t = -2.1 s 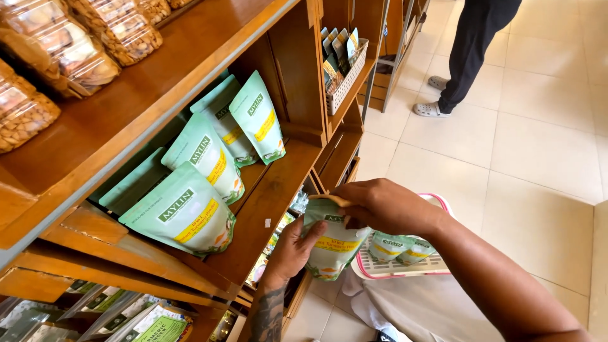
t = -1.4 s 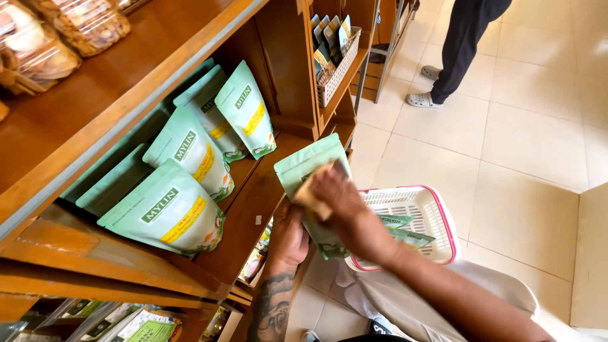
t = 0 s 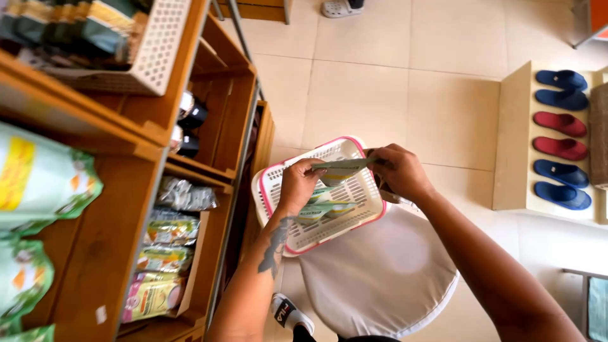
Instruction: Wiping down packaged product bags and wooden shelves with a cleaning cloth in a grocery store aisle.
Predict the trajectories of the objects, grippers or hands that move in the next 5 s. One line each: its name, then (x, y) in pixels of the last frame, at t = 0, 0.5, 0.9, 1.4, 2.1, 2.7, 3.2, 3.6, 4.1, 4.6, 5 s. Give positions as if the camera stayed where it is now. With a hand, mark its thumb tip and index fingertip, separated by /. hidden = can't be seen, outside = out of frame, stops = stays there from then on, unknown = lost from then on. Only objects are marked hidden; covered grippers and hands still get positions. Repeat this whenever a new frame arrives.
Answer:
tan cloth with brown spots: (388, 190) (351, 207) (321, 220) (284, 237) outside outside (84, 318) outside outside outside (221, 220)
mint green Mylin pouch: (342, 171) (346, 193) (345, 197) (336, 222) stops
mint green Mylin pouch: (24, 336) (24, 336) (24, 336) (24, 336) outside outside (127, 272) (140, 251) (140, 266) (152, 272) (205, 292)
left hand: (325, 171)/(326, 163) (330, 192)/(333, 187) (330, 197)/(327, 186) (272, 244)/(263, 226) outside outside outside/(114, 301) outside/(115, 290) outside/(139, 294) (78, 337)/(148, 280) (188, 338)/(195, 286)
right hand: (373, 166)/(370, 158) (369, 193)/(367, 190) (378, 189)/(372, 182) (289, 217)/(285, 216) outside outside (59, 272)/(57, 272) outside outside outside (226, 243)/(223, 217)

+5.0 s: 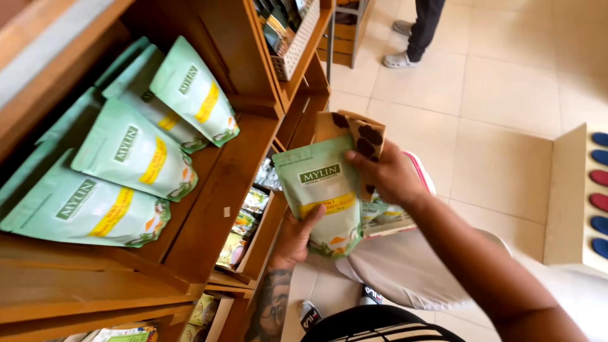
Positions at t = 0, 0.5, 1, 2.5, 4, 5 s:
tan cloth with brown spots: (353, 138) (370, 142) (360, 159) (298, 161) (272, 178) (255, 213)
mint green Mylin pouch: (323, 195) (356, 168) (353, 174) (325, 198) stops
mint green Mylin pouch: (197, 93) (197, 93) (197, 93) (197, 93) (251, 174) (253, 176)
left hand: (319, 208)/(318, 189) (340, 168)/(336, 159) (343, 177)/(341, 173) (246, 153)/(217, 142) (263, 207)/(260, 188) (237, 218)/(251, 196)
right hand: (356, 150)/(351, 139) (374, 155)/(368, 138) (367, 164)/(363, 158) (311, 156)/(305, 155) (280, 211)/(266, 169) (255, 249)/(225, 213)

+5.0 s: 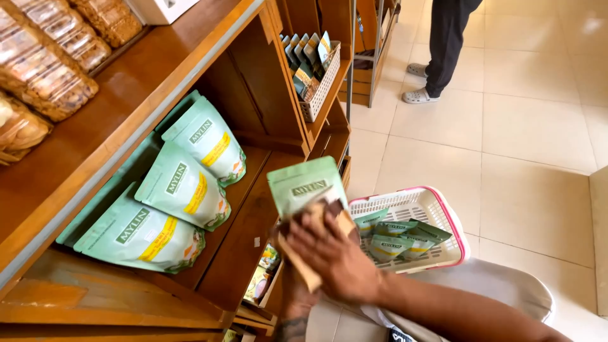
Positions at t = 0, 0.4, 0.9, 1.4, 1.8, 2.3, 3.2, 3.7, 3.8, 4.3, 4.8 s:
tan cloth with brown spots: (313, 237) (377, 196) (375, 223) (394, 233) (332, 241) (344, 250) (492, 207) (458, 207) (453, 207) (431, 208) (392, 211)
mint green Mylin pouch: (309, 204) (304, 218) (307, 222) (355, 231) (326, 203) (328, 213) (427, 196) (414, 213) (409, 218) stops
left hand: (292, 244)/(301, 224) (282, 238)/(294, 224) (289, 241)/(298, 225) (340, 243)/(313, 221) (332, 251)/(327, 223) (312, 248)/(331, 237) (430, 218)/(423, 180) (416, 227)/(403, 198) (416, 229)/(404, 200) (421, 228)/(410, 200) (396, 223)/(389, 194)
right hand: (314, 271)/(289, 237) (382, 213)/(379, 179) (377, 220)/(369, 223) (361, 234)/(345, 232) (340, 273)/(341, 235) (356, 285)/(341, 245) (451, 178)/(453, 184) (436, 201)/(429, 203) (429, 207)/(423, 207) (431, 202)/(438, 182) (388, 214)/(383, 213)

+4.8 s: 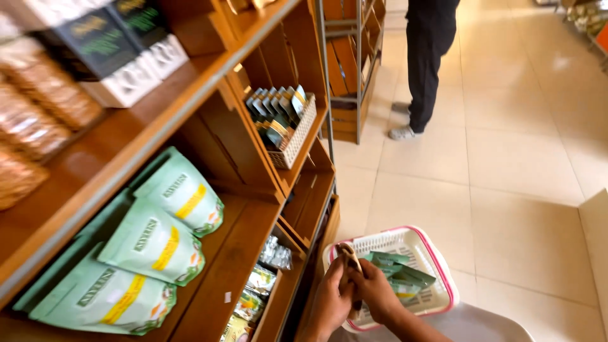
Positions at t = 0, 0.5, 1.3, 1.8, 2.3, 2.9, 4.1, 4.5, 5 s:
tan cloth with brown spots: (351, 266) (273, 243) (65, 249) (144, 313) (236, 334) (298, 265) (148, 286) (153, 269) (197, 320)
mint green Mylin pouch: (157, 244) (157, 244) (157, 244) (132, 245) (150, 239) (199, 261) (184, 240) (145, 247) (207, 257)
left hand: (352, 282)/(345, 251) (276, 290)/(254, 248) (35, 334)/(7, 298) (124, 278)/(87, 285) (144, 261)/(110, 271) (167, 285)/(167, 270) (93, 304)/(146, 274) (27, 314)/(72, 257) (147, 306)/(175, 275)
right hand: (350, 268)/(346, 266) (276, 255)/(270, 231) (40, 256)/(36, 230) (115, 304)/(120, 289) (216, 301)/(221, 295) (306, 247)/(304, 249) (183, 298)/(111, 305) (177, 305)/(127, 272) (215, 340)/(174, 316)

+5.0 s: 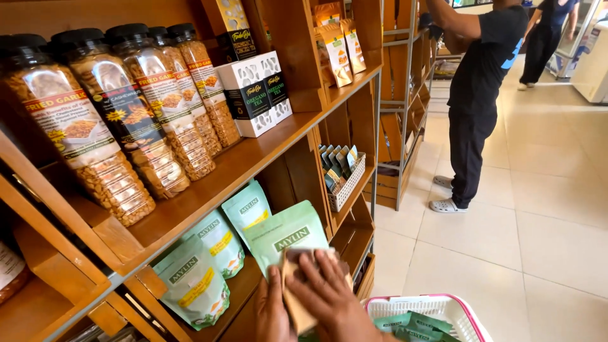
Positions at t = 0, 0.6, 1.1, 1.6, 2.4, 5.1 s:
tan cloth with brown spots: (306, 285) (340, 284) (162, 71) (190, 84) (247, 174) hidden
mint green Mylin pouch: (295, 256) (295, 280) (33, 136) (74, 147) (211, 216) hidden
left hand: (271, 269)/(286, 255) (319, 310)/(292, 272) (155, 211)/(54, 161) (149, 194)/(70, 139) (259, 259)/(218, 210) unknown
right hand: (315, 306)/(294, 276) (330, 291)/(328, 268) (205, 102)/(163, 61) (226, 100)/(192, 60) (268, 200)/(237, 159) unknown

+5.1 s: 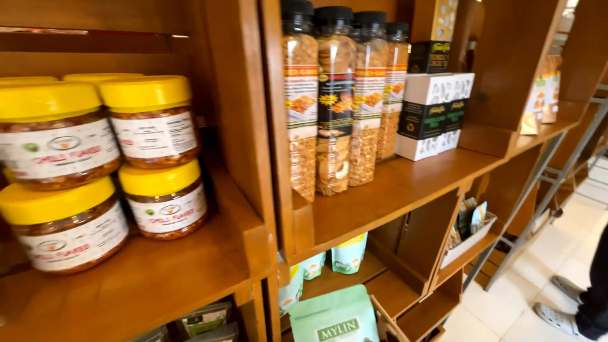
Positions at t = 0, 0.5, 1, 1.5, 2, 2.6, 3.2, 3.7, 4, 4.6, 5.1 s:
tan cloth with brown spots: hidden (424, 328) outside outside outside outside outside (400, 311) (336, 330) outside outside
mint green Mylin pouch: (290, 288) (290, 288) (290, 288) (290, 288) (290, 288) (290, 288) (290, 288) (290, 288) (290, 288) (254, 275) (283, 282)

